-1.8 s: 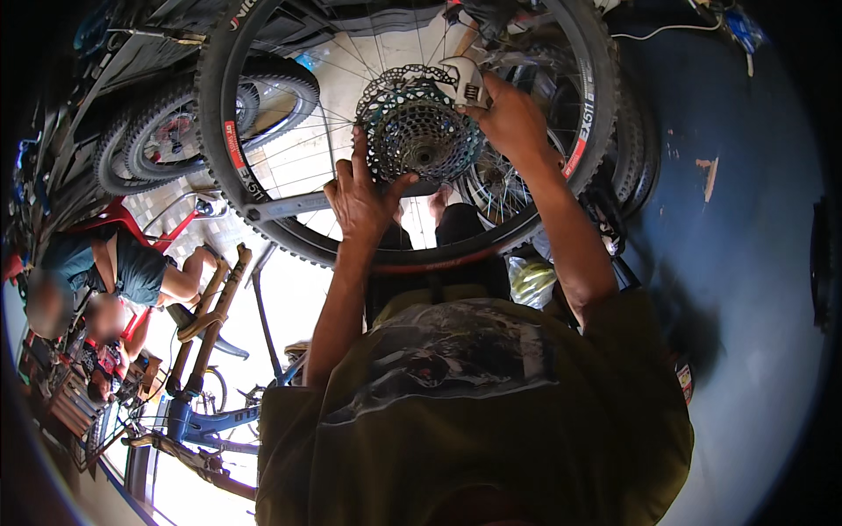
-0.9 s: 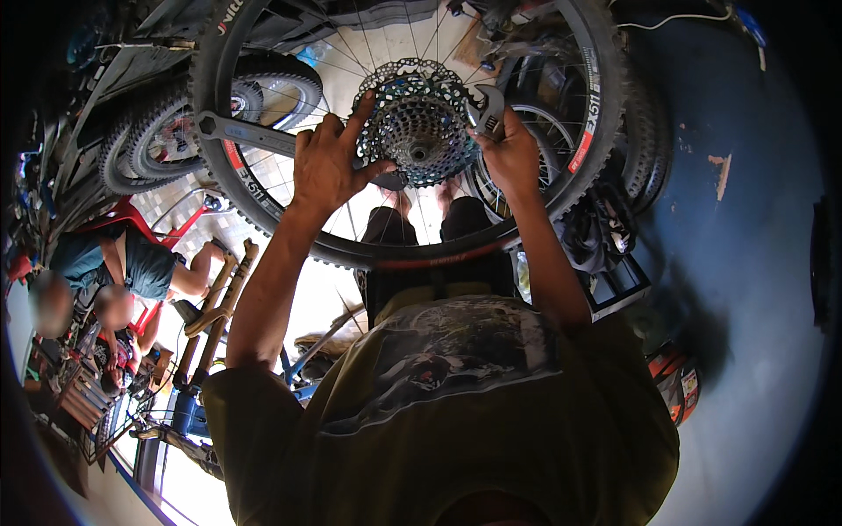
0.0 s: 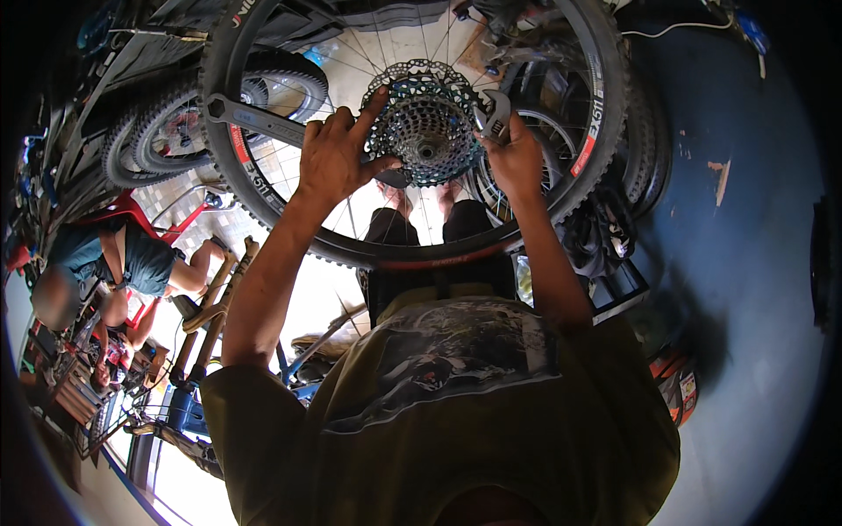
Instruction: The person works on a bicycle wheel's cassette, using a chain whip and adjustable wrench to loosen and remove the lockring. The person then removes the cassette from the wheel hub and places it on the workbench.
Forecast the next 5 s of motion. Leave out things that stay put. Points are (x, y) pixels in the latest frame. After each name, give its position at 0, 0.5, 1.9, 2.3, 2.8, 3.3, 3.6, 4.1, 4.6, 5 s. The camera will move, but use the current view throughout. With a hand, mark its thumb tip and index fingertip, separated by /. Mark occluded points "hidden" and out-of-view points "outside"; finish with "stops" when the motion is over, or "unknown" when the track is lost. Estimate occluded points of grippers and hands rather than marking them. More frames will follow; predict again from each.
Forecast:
adjustable wrench: (497, 126) (500, 122) (490, 140) (489, 143) (485, 149) (475, 177) (443, 193) (408, 200) (502, 170) (502, 133)
right hand: (479, 135)/(495, 121) (478, 132)/(500, 126) (453, 154)/(473, 135) (462, 156)/(491, 146) (455, 155)/(486, 147) (452, 168)/(462, 180) (436, 179)/(424, 200) (424, 171)/(398, 197) (478, 167)/(486, 157) (460, 150)/(478, 132)

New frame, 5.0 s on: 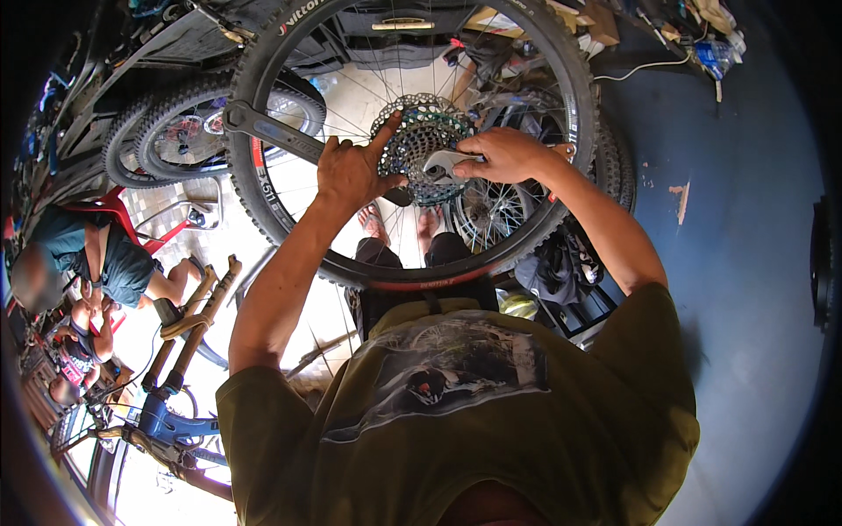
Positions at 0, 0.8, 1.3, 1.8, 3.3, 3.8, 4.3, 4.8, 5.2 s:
grey chain whip: (311, 149) (307, 151) (309, 155) (318, 204) (312, 113) (317, 103) (321, 99) (326, 93) (334, 87)
adjustable wrench: (489, 160) (483, 164) (471, 194) (414, 220) (486, 148) (482, 158) (482, 152) (487, 163) (485, 166)
left hand: (401, 184)/(397, 113) (397, 185)/(395, 116) (396, 184)/(396, 117) (397, 195)/(366, 138) (392, 177)/(413, 111) (392, 174)/(418, 110) (394, 171)/(420, 111) (393, 171)/(424, 111) (394, 171)/(428, 112)
right hand: (455, 173)/(468, 160) (452, 173)/(463, 161) (443, 190)/(452, 188) (414, 196)/(401, 199) (451, 169)/(459, 153) (449, 175)/(466, 156) (460, 162)/(480, 153) (454, 185)/(478, 164) (460, 174)/(478, 163)

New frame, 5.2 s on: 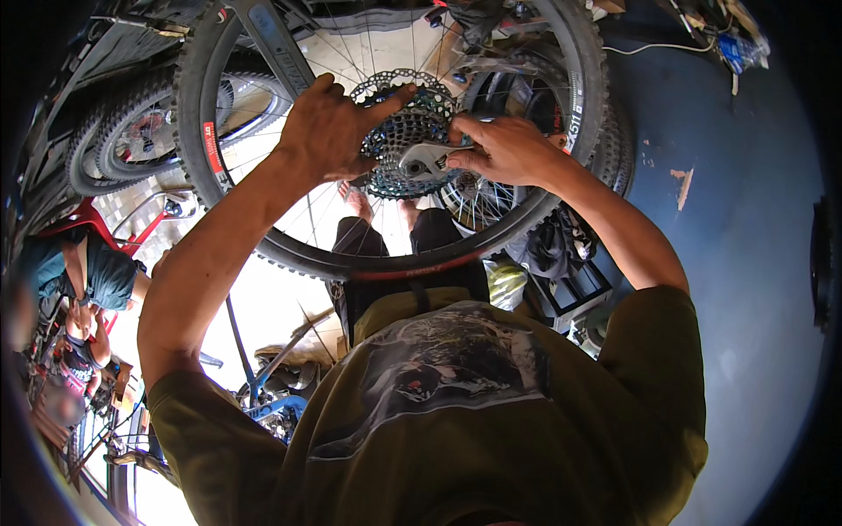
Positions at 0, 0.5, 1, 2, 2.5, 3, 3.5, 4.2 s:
mountain bike wheel with cassette: (393, 114) (394, 119) (390, 121) (396, 137) (396, 119) (397, 118) (399, 113) (401, 111)
grey chain whip: (293, 71) (290, 91) (291, 96) (284, 147) (275, 167) (279, 174) (276, 172) (282, 170)
adjustable wrench: (476, 154) (473, 149) (473, 150) (423, 203) (402, 217) (423, 223) (490, 147) (487, 147)
left hand: (370, 162)/(409, 92) (387, 168)/(403, 90) (386, 168)/(403, 89) (382, 173)/(383, 97) (377, 172)/(361, 96) (393, 180)/(356, 100) (374, 192)/(343, 109) (335, 188)/(336, 125)
right hand: (447, 165)/(468, 148) (444, 163)/(474, 152) (444, 165)/(469, 152) (416, 190)/(400, 202) (404, 181)/(385, 200) (412, 197)/(408, 196) (466, 141)/(479, 136) (460, 139)/(468, 136)

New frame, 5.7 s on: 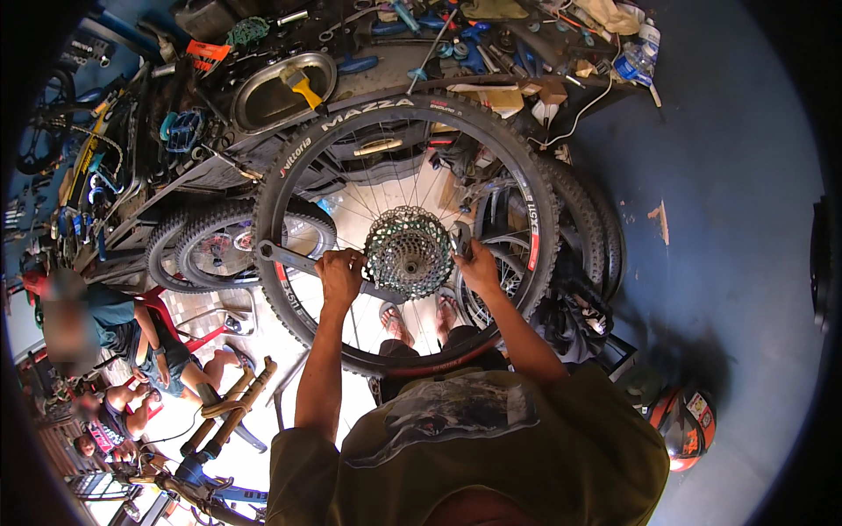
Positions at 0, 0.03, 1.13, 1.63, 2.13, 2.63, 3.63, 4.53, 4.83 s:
grey chain whip: (322, 270) (323, 267) (341, 266) (341, 266) (341, 266) (321, 261) (468, 105) (413, 10) (409, 15)
adjustable wrench: (464, 249) (465, 248) (519, 53) (513, 58) (511, 57) (511, 57) (511, 57) hidden hidden
threaded rod with blue end: (429, 55) (429, 55) (427, 58) (420, 54) (312, 138) (247, 297) (270, 313) (339, 293) (343, 289)
left hand: (361, 259)/(360, 259) (362, 258)/(360, 257) (421, 90)/(416, 59) (409, 74)/(402, 62) (267, 166)/(280, 155) (210, 336)/(229, 331) (235, 346)/(252, 344) (288, 315)/(309, 320) (296, 304)/(317, 312)
right hand: (453, 256)/(459, 248) (453, 257)/(460, 249) (491, 48)/(494, 40) (483, 63)/(487, 61) (424, 127)/(428, 121) (327, 273)/(328, 250) (447, 89)/(479, 82) (434, 7)/outside (451, 43)/(453, 27)

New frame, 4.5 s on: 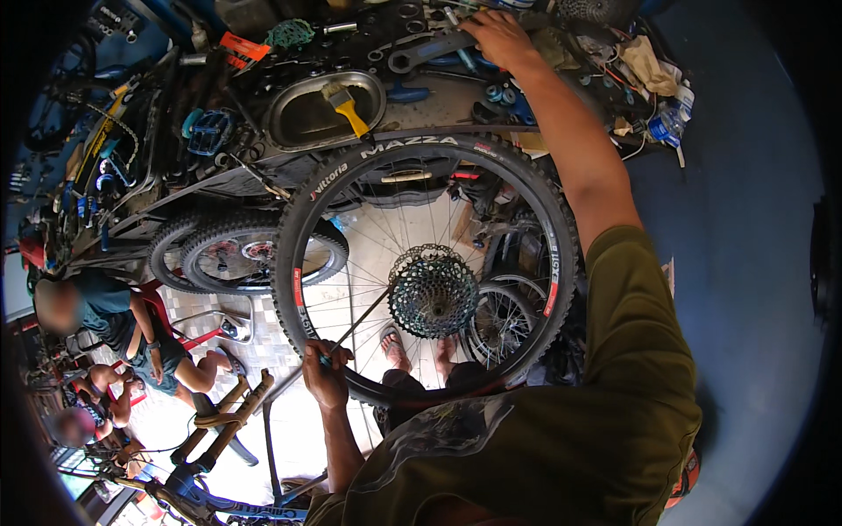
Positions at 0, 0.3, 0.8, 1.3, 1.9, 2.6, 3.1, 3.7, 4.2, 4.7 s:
grey chain whip: (460, 41) (446, 54) stops
threaded rod with blue end: (355, 325) (361, 321) (370, 320) (420, 360) (441, 325) (430, 311) stops
round blue press adapter: (508, 96) (508, 96) (514, 83) (524, 244) (531, 277) hidden hidden hidden hidden hidden
left hand: (304, 345)/(325, 352) (314, 336)/(335, 346) (327, 346)/(344, 351) (420, 371)/(415, 376) (457, 333)/(440, 327) (424, 326)/(396, 288) (435, 322)/(411, 283) (429, 325)/(415, 285) (423, 321)/(429, 276) (421, 323)/(429, 275)
right hand: (481, 40)/(459, 19) (495, 82)/(498, 65) (513, 93)/(515, 87) (529, 247)/(525, 246) (532, 280)/(530, 275) (515, 291)/(513, 285) (457, 316)/(446, 273) (456, 321)/(449, 279) (444, 331)/(458, 288) (440, 328)/(457, 287)

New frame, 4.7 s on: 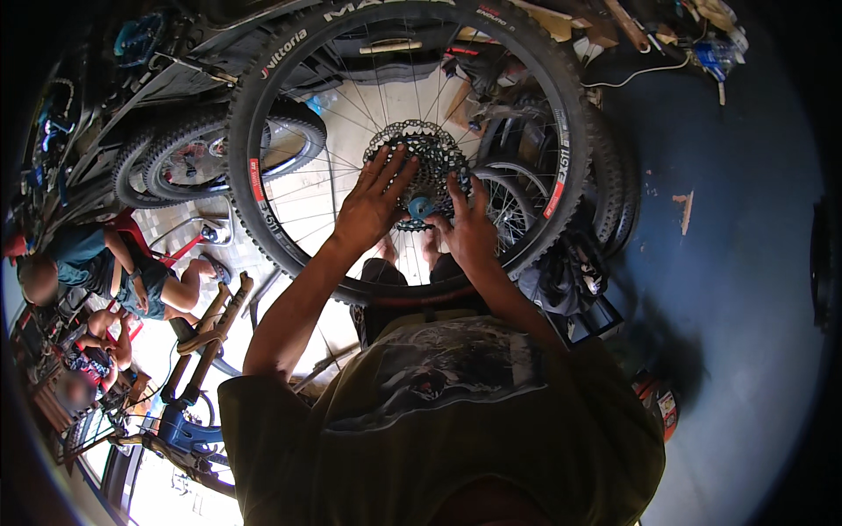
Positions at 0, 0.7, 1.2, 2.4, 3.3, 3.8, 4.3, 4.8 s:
mountain bike wheel with cassette: (409, 153) (414, 151) (437, 172) (433, 214) (413, 186) (424, 189) (401, 192) (358, 185)
threaded rod with blue end: (420, 208) (413, 192) (398, 204) (388, 212) hidden hidden hidden (393, 190)
blue press handle nut: hidden hidden hidden hidden outside outside (618, 109) (452, 197)
left hand: (404, 216)/(414, 160) (407, 198)/(335, 159) (395, 211)/(349, 172) (377, 214)/(397, 212) (393, 178)/(381, 183) (403, 192)/(393, 181) (387, 190)/(384, 177) (385, 188)/(363, 181)
right hand: (426, 222)/(449, 176) (578, 209)/(552, 208) (595, 233)/(574, 215) (434, 220)/(436, 178) (479, 28)/(498, 10) outside (611, 116)/(628, 104) (442, 196)/(454, 192)

